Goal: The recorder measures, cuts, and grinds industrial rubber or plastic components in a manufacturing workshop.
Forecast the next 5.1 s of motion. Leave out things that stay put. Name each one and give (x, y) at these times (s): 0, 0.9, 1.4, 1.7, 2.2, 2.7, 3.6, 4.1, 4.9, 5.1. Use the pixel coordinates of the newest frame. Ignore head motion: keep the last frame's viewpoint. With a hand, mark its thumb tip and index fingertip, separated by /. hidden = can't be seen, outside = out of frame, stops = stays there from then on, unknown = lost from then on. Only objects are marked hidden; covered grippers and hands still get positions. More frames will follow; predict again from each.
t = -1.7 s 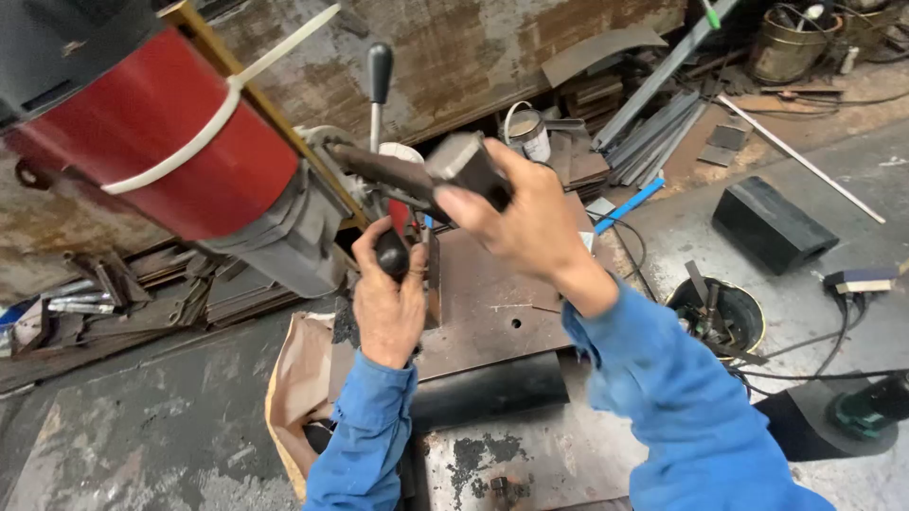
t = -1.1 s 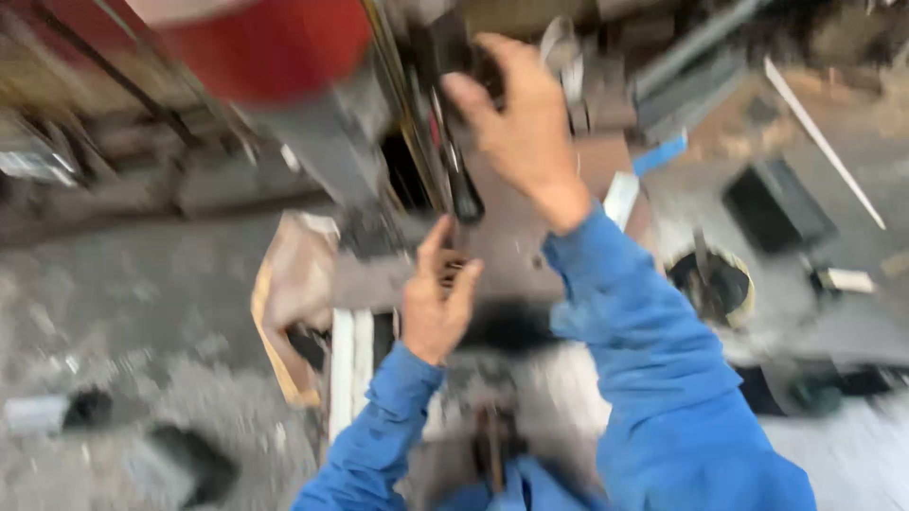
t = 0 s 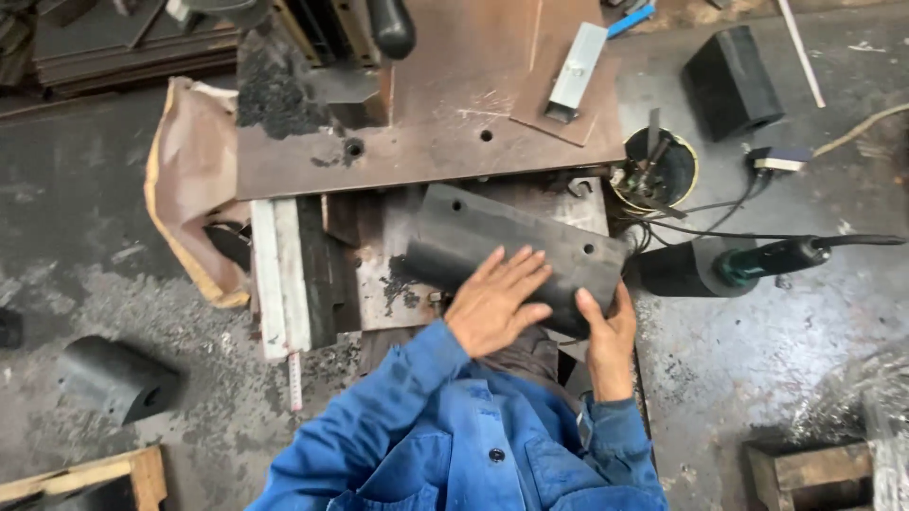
black rubber block with two drilled holes: (514, 258) (543, 270) (548, 269) (552, 269) (555, 266) (545, 262) (553, 289) stops
rusty metal template with handle and two pins: hidden hidden hidden (248, 257) (249, 263) (88, 305) (620, 237) (606, 228) (606, 243) (596, 245)
left hand: (543, 310)/(546, 267) (462, 219)/(452, 213) (311, 257)/(296, 244) (262, 287)/(260, 285) (255, 282)/(247, 284) (64, 353)/(58, 348) (595, 237)/(568, 201) (588, 226)/(562, 194) (582, 242)/(568, 220) (584, 242)/(570, 220)
right hand: (581, 293)/(600, 266) (636, 291)/(636, 276) (647, 299)/(647, 285) (646, 299)/(638, 283) (651, 296)/(644, 281) (637, 283)/(663, 266) (669, 287)/(719, 226) (664, 273)/(704, 219) (654, 289)/(680, 237) (654, 295)/(675, 240)

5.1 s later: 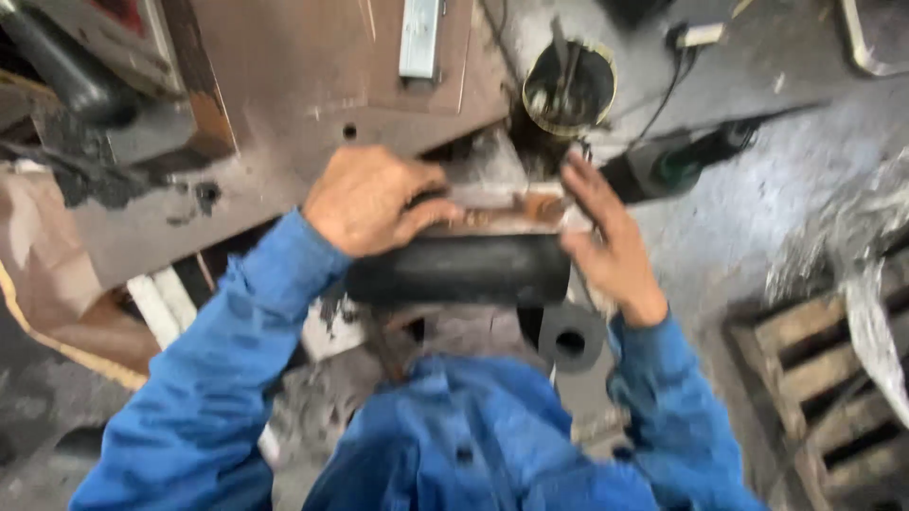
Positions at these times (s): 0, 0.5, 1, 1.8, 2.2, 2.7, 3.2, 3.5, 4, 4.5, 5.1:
black rubber block with two drilled holes: (457, 265) (462, 259) (462, 259) (452, 263) (441, 268) (448, 256) (152, 412) (152, 412) (152, 412) (427, 273) (426, 263)
rusty metal template with handle and two pins: (466, 210) (465, 204) (457, 206) (438, 220) (437, 217) (412, 199) (304, 386) outside (92, 367) (163, 335) (118, 365)
left hand: (457, 208)/(439, 185) (339, 186)/(329, 173) (344, 208)/(344, 208) (384, 270)/(365, 264) (474, 274)/(459, 243) (479, 278)/(459, 234) outside outside (130, 422)/(114, 430) (183, 376)/(178, 377) (135, 398)/(120, 409)
right hand: (552, 242)/(563, 173) (580, 200)/(585, 163) (569, 202)/(578, 165) (525, 227)/(549, 187) (426, 221)/(424, 201) (424, 193)/(429, 151) (306, 406)/(285, 371) outside (464, 241)/(459, 222) (598, 223)/(606, 205) (567, 237)/(573, 223)

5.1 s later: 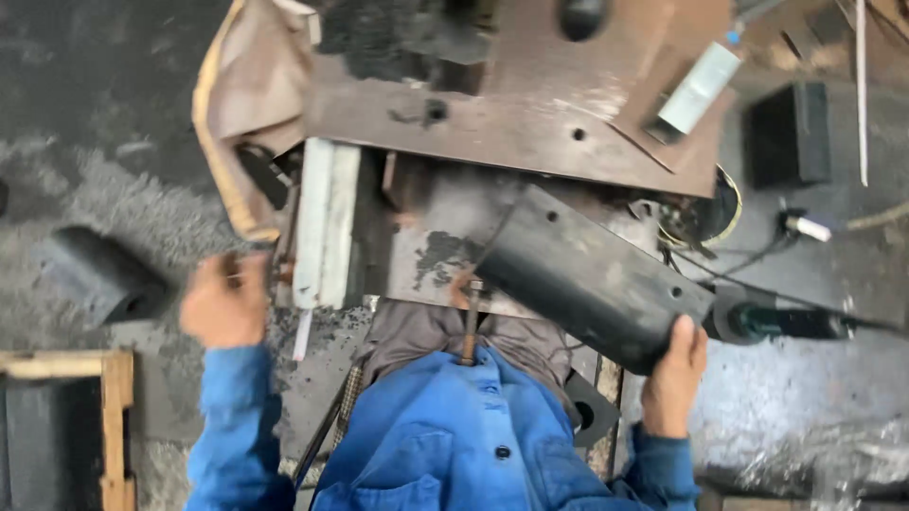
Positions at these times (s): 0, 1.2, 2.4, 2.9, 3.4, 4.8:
black rubber block with two drilled holes: (594, 278) (245, 350) outside (97, 232) stops
left hand: (256, 256)/(232, 257) (190, 360)/(216, 277) outside (123, 315)/(125, 315) (278, 338)/(283, 342) (469, 199)/(438, 174)
right hand: (688, 320)/(686, 311) (426, 365)/(426, 281) unknown

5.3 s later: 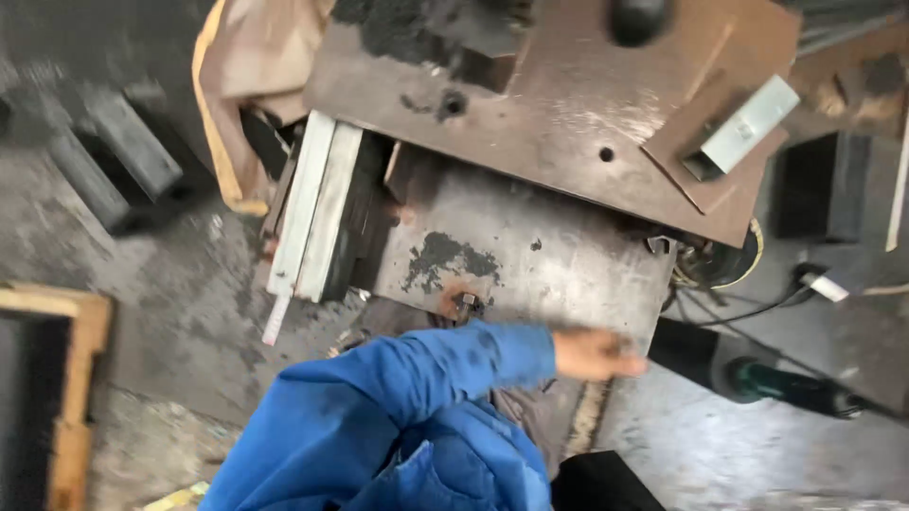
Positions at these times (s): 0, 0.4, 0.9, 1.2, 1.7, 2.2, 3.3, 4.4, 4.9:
undrilled black rubber block: (613, 443) (728, 480) (627, 295) (609, 269) (561, 240) (555, 234) (552, 244) (560, 246) (561, 244)
white measuring tape strip: (276, 319) (276, 319) (276, 319) (276, 319) (276, 319) (276, 272) (266, 234) (580, 213) (584, 217)
left hand: (641, 368)/(628, 350) (653, 373)/(648, 365) (558, 214)/(560, 188) (521, 201)/(515, 186) (461, 197)/(450, 183) (255, 268)/(245, 265) outside (454, 154)/(458, 150) (454, 157)/(458, 150)

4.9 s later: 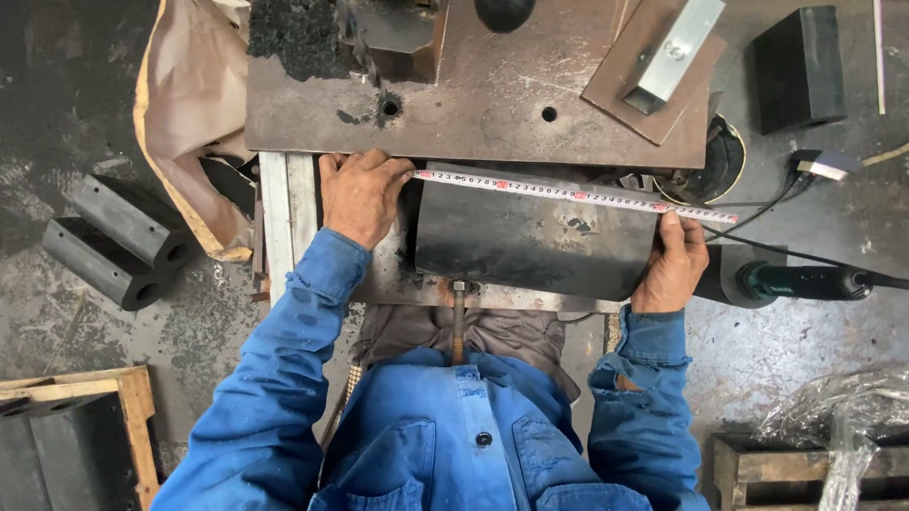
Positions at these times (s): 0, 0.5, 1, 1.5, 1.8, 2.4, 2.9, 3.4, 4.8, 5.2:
white measuring tape strip: (561, 193) (550, 198) (546, 200) (552, 207) (567, 205) (578, 213) (551, 208) (548, 214) (549, 204) (559, 209)
left hand: (407, 176)/(409, 167) (399, 181)/(398, 177) (394, 184)/(395, 181) (394, 189)/(395, 185) (395, 186)/(396, 174) (418, 190)/(415, 183) (404, 195)/(392, 193) (393, 199)/(379, 193) (401, 195)/(392, 186) (407, 202)/(399, 194)
right hand: (674, 217)/(670, 217) (664, 220)/(661, 216) (658, 220)/(654, 219) (660, 229)/(657, 227) (659, 222)/(660, 223) (673, 233)/(672, 232) (652, 225)/(647, 222) (646, 229)/(642, 227) (658, 217)/(651, 211) (664, 216)/(658, 213)

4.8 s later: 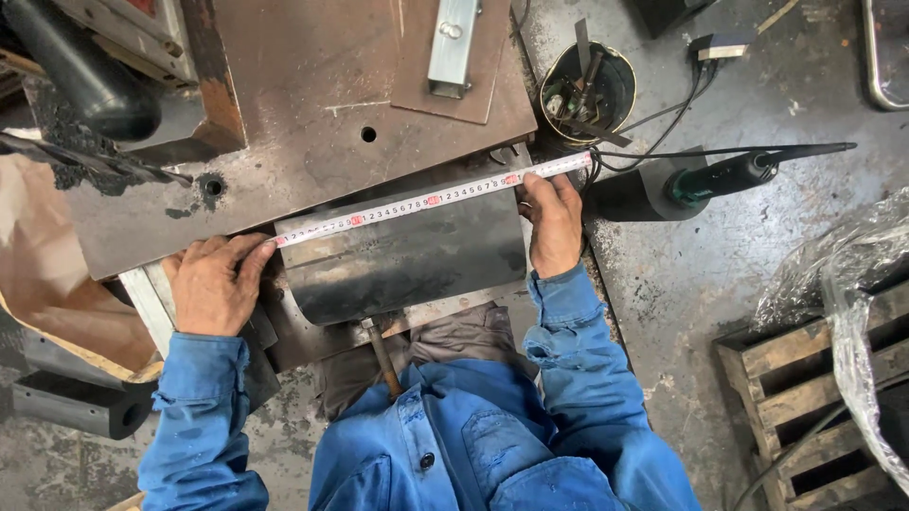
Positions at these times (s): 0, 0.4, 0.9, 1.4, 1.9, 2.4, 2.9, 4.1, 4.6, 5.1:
white measuring tape strip: (426, 202) (433, 204) (416, 142) (385, 204) (391, 204) (394, 201) (395, 201) (420, 198) (433, 199) (434, 202)
left hand: (270, 247)/(261, 239) (271, 255)/(263, 249) (275, 313)/(272, 296) (244, 229)/(234, 212) (264, 225)/(251, 218) (275, 223)/(274, 215) (274, 222)/(275, 215) (269, 240)/(266, 238) stops
right hand: (534, 179)/(528, 174) (539, 176)/(535, 174) (525, 224)/(523, 221) (394, 206)/(402, 195) (386, 206)/(399, 193) (381, 206)/(394, 193) (382, 205)/(392, 192) (574, 179)/(587, 178) (536, 183)/(529, 189) (534, 188)/(529, 189)

